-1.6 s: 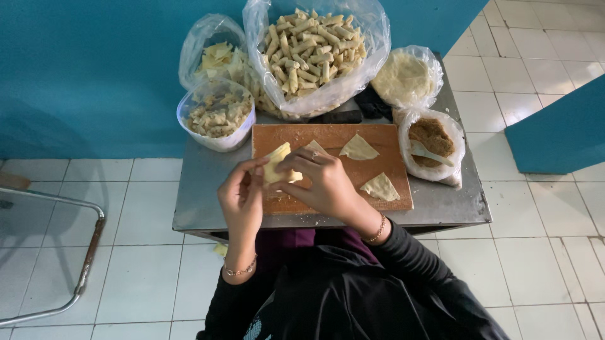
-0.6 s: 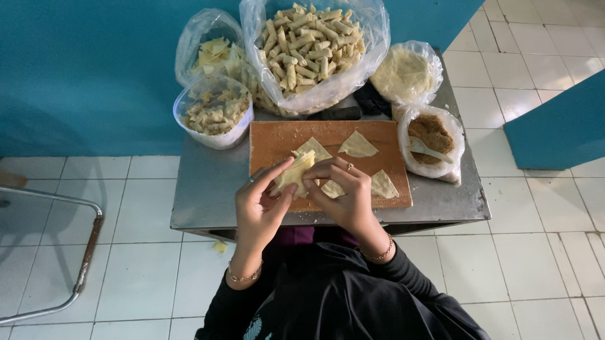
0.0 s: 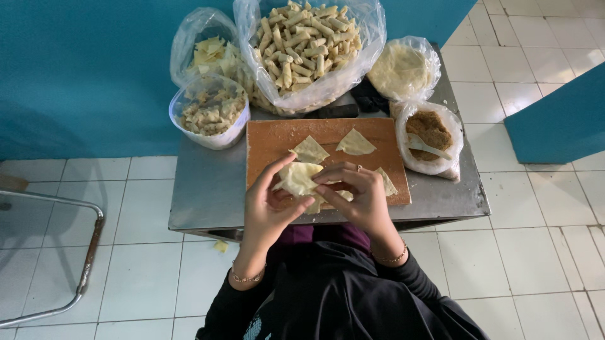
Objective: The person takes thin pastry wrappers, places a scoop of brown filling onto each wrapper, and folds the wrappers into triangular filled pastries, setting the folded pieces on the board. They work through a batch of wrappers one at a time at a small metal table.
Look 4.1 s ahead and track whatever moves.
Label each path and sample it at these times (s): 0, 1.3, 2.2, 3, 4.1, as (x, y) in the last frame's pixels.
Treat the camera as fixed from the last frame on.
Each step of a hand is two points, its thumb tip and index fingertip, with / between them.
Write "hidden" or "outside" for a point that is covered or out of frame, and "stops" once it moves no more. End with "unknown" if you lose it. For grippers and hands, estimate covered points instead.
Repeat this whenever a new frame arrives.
stack of pale yellow pastry wrappers: (297, 178) (232, 184) (235, 191) stops
thin triangular pastry wrapper: hidden (322, 183) (326, 182) (324, 180) (349, 178)
left hand: (312, 199)/(294, 156) (225, 176)/(224, 161) (316, 195)/(311, 199) (309, 183)/(304, 172) (240, 186)/(236, 191)
right hand: (319, 190)/(317, 181) (334, 178)/(324, 166) (322, 199)/(323, 184) (340, 185)/(338, 184) (373, 168)/(364, 167)

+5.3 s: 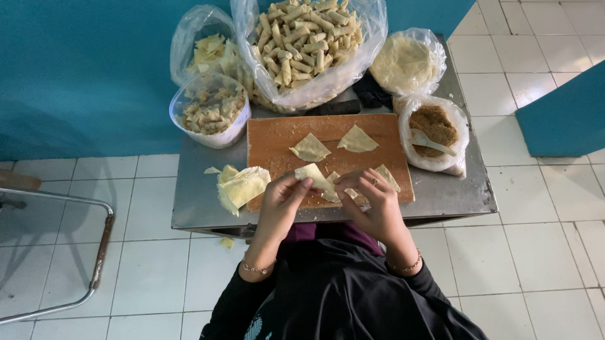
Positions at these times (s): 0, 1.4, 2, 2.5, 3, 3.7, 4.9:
thin triangular pastry wrapper: (315, 178) (340, 187) (303, 180) (327, 187) (326, 179) (285, 191) (291, 182)
torn thin pastry wrapper: hidden hidden hidden hidden (356, 171) (381, 175) (352, 183)
left hand: (309, 182)/(316, 185) (328, 199)/(331, 200) (295, 187)/(302, 189) (319, 201)/(325, 194) (289, 186)/(296, 181) (261, 181)/(270, 170) (261, 184)/(259, 177)
right hand: (343, 192)/(341, 188) (362, 179)/(356, 179) (370, 174)/(357, 175) (343, 187)/(342, 184) (381, 166)/(373, 168) (405, 159)/(396, 157) (351, 180)/(350, 176)

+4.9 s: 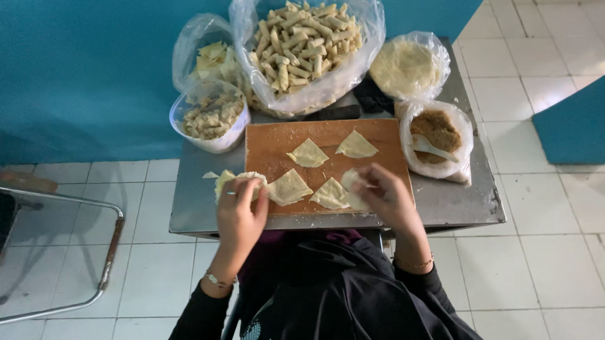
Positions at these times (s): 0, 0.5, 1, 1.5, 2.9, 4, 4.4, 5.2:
stack of pale yellow pastry wrappers: (233, 184) (233, 184) (246, 185) (236, 181) (250, 190) (234, 193) stops
torn thin pastry wrapper: (354, 189) (230, 83) hidden hidden hidden hidden hidden hidden
left hand: (262, 189)/(259, 182) (213, 182)/(210, 179) (264, 193)/(264, 174) (244, 180)/(235, 172) (243, 178)/(246, 174) (303, 208)/(303, 190) (300, 207)/(302, 192) (292, 205)/(293, 195)
right hand: (353, 186)/(352, 182) (239, 79)/(234, 64) (298, 173)/(286, 155) (291, 202)/(287, 198) (201, 130)/(191, 117) (314, 200)/(302, 175) (307, 207)/(302, 183) (305, 211)/(308, 186)

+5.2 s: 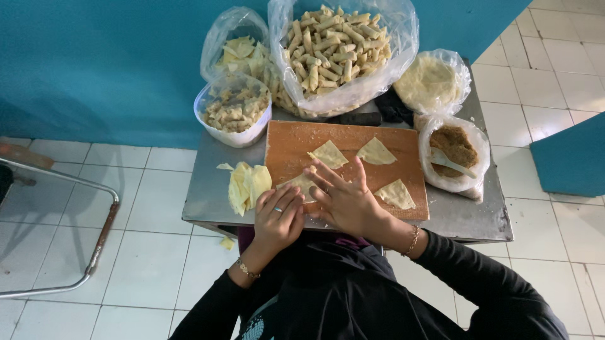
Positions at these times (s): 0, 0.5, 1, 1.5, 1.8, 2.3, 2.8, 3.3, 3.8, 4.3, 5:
left hand: (299, 206)/(301, 196) (304, 206)/(303, 198) (342, 227)/(346, 206) (342, 224)/(345, 203) (341, 224)/(343, 205) (363, 215)/(363, 202) (388, 227)/(389, 204) (387, 227)/(389, 205) (386, 225)/(390, 204) (387, 224)/(390, 204) (378, 180)/(368, 162)
right hand: (311, 213)/(316, 189) (355, 200)/(347, 170) (356, 221)/(345, 194) (355, 229)/(349, 197) (353, 220)/(347, 193) (406, 209)/(403, 176) (418, 210)/(415, 192) (394, 219)/(395, 191) (403, 218)/(406, 185) (404, 213)/(404, 181) (374, 173)/(370, 149)

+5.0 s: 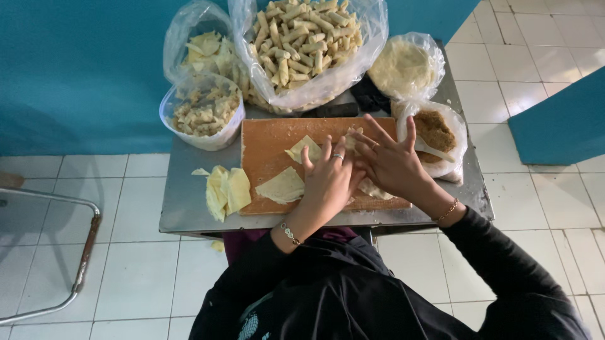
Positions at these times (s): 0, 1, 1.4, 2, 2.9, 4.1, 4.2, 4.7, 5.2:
left hand: (362, 169)/(350, 152) (362, 172)/(351, 152) (367, 169)/(353, 147) (335, 169)/(331, 154) (312, 169)/(308, 160) (312, 169)/(311, 156) (315, 172)/(310, 154) (300, 195)/(287, 201) (284, 186)/(272, 190)
right hand: (357, 162)/(351, 139) (360, 166)/(356, 143) (359, 162)/(351, 142) (356, 160)/(339, 144) (327, 157)/(313, 134) (322, 157)/(315, 127) (309, 154)/(297, 122) (244, 133)/(224, 112) (372, 140)/(354, 125)

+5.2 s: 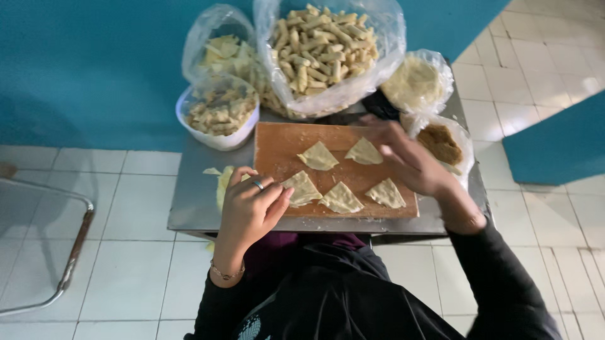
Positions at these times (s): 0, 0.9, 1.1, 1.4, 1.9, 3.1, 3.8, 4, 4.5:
white plastic spoon: (437, 162) (437, 162) (437, 162) (429, 164) (430, 162) (431, 157) (448, 172) (429, 191) (418, 195)
left hand: (291, 190)/(279, 194) (353, 218)/(341, 222) (351, 218)/(342, 221) (350, 217)/(341, 220) (350, 217)/(341, 220) (352, 216)/(343, 220) (355, 214)/(349, 213) (363, 209)/(364, 198) (367, 203)/(378, 188)
right hand: (380, 151)/(363, 134) (444, 182)/(458, 185) (446, 173)/(456, 189) (430, 179)/(445, 190) (428, 183)/(439, 189) (439, 167)/(439, 169) (476, 182)/(466, 190) (453, 197)/(445, 205) (435, 206)/(431, 207)

